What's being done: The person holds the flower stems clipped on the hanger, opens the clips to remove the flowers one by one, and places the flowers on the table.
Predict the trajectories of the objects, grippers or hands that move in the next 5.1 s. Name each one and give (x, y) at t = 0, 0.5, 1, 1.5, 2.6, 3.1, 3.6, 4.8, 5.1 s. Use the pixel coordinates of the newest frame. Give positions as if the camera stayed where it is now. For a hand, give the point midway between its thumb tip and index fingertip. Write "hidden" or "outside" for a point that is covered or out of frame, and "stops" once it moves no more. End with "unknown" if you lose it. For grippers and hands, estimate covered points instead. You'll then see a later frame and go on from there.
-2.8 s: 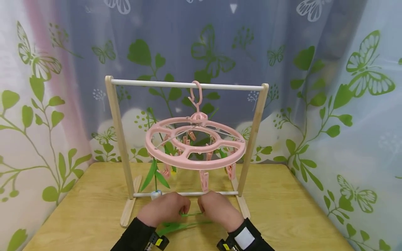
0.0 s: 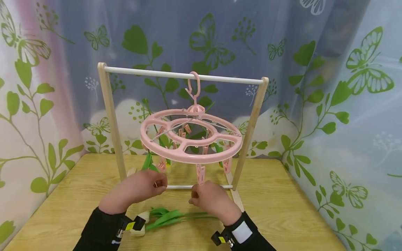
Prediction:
pink round clip hanger: (192, 134) (192, 134) (192, 134) (192, 133) (195, 129) (194, 126) (186, 125) (194, 129) (192, 128)
light blue tulip: (149, 158) (149, 158) (150, 159) hidden (174, 175) (174, 175) (174, 175) (192, 175) (195, 174)
left hand: (167, 186) (144, 155) (155, 159) unknown
right hand: (192, 199) (181, 201) (150, 195) (135, 161) (200, 153) (218, 144) (224, 139) (202, 155) (200, 157)

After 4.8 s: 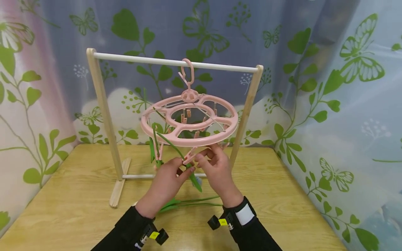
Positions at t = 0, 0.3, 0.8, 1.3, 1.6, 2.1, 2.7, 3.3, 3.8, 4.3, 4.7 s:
light blue tulip: (187, 165) (190, 164) (193, 166) (194, 166) (193, 169) (181, 179) (162, 180) (142, 178) (154, 173) (154, 175) (161, 178)
left hand: (192, 166) (193, 165) (192, 166) (193, 168) (193, 174) (180, 182) (165, 185) (146, 183) (159, 173) (160, 175) (162, 178)
right hand: (197, 145) (195, 147) (195, 149) (198, 150) (200, 149) (202, 148) (205, 147) (204, 145) (204, 143) (198, 156) (177, 174)

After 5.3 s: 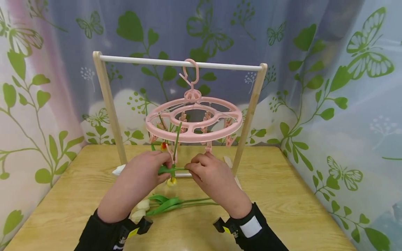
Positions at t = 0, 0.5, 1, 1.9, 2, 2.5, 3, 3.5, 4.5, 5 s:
light blue tulip: (167, 170) (166, 170) (167, 172) (171, 180) (171, 181) (173, 189) (176, 192) (177, 196) (178, 201) (178, 202)
left hand: (171, 172) (171, 172) (170, 173) (171, 181) (171, 183) (171, 188) (174, 193) (174, 196) (175, 200) (177, 201)
right hand: (189, 168) (193, 168) (197, 169) (198, 176) (198, 178) (200, 182) (202, 186) (203, 189) (200, 193) (200, 194)

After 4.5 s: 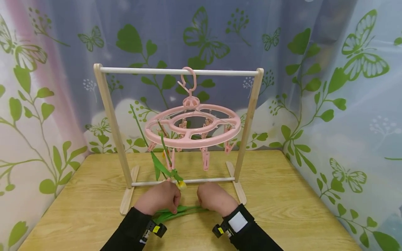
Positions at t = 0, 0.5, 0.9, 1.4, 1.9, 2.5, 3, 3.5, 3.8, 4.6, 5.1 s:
yellow tulip: (170, 165) (170, 165) (170, 165) (170, 165) (169, 166) (170, 165) (181, 170) (185, 171) (191, 173) stops
left hand: (177, 207) (179, 208) (178, 204) (163, 184) (172, 169) (175, 170) (183, 175) (188, 175) (192, 174) stops
right hand: (202, 199) (202, 200) (202, 199) (196, 200) (192, 200) (183, 194) (184, 169) (188, 161) (191, 159) (199, 155) (201, 156)

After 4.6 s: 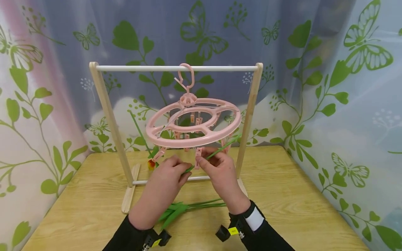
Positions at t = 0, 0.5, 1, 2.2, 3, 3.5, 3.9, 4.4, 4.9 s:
yellow tulip: (187, 171) (188, 171) (178, 172) (153, 182) (167, 158) (170, 161) (175, 166) stops
left hand: (192, 170) (192, 170) (182, 173) (157, 186) (174, 156) (175, 156) (179, 165) (175, 168) (173, 170)
right hand: (198, 153) (200, 154) (205, 152) (209, 150) (203, 148) (211, 152) (194, 159) (197, 159) (198, 163)

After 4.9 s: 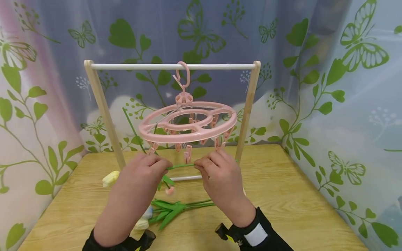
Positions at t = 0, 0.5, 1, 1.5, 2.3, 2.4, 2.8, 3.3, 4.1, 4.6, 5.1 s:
yellow tulip: (171, 167) (172, 170) (175, 172) (175, 176) (177, 179) (178, 179) (177, 183) (177, 186) (179, 194) (180, 197) (182, 200)
left hand: (170, 169) (168, 169) (171, 172) (171, 177) (175, 176) (175, 177) (176, 179) (176, 183) (175, 187) (177, 187) (178, 189)
right hand: (196, 162) (195, 166) (196, 169) (197, 172) (197, 175) (197, 175) (197, 177) (198, 181) (199, 188) stops

